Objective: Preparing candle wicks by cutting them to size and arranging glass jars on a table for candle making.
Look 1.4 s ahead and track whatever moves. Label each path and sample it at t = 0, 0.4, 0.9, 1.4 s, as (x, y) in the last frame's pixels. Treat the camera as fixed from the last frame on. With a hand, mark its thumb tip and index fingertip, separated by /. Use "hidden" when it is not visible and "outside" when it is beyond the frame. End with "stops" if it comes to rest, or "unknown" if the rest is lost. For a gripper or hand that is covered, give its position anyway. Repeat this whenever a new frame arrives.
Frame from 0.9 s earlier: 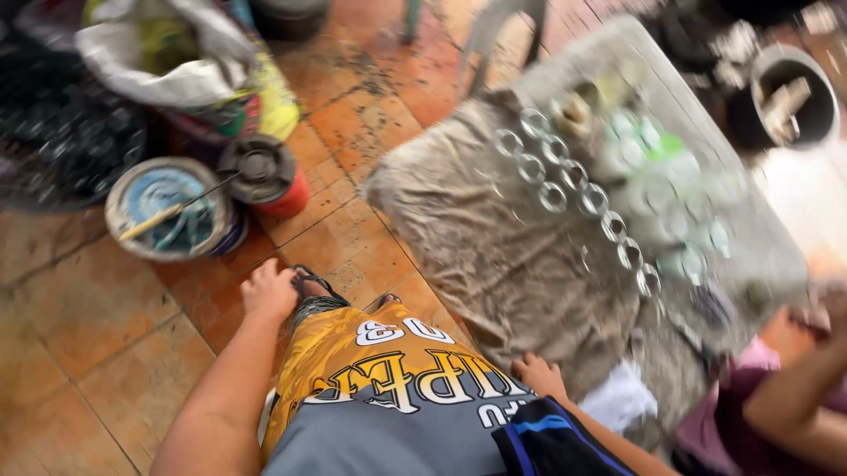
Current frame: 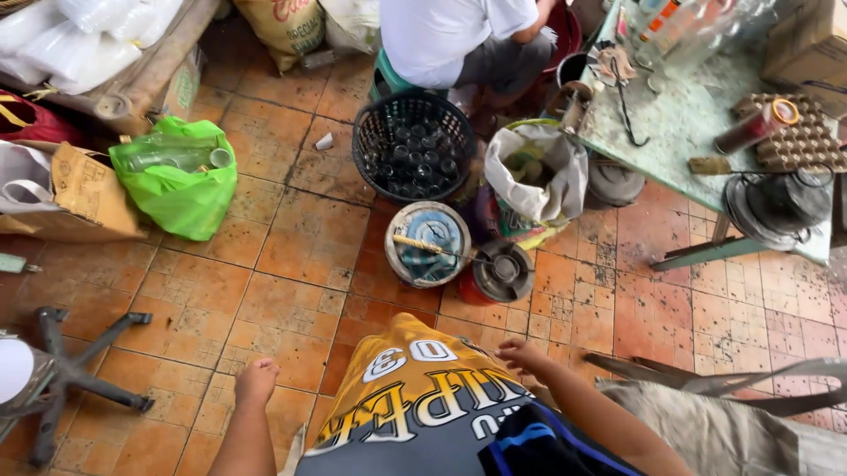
left hand: (278, 366)/(274, 365) (237, 365)/(238, 372) (216, 193)/(207, 194) (279, 93)/(282, 92)
right hand: (496, 357)/(497, 354) (465, 308)/(470, 307) (414, 219)/(426, 222) (391, 172)/(406, 178)

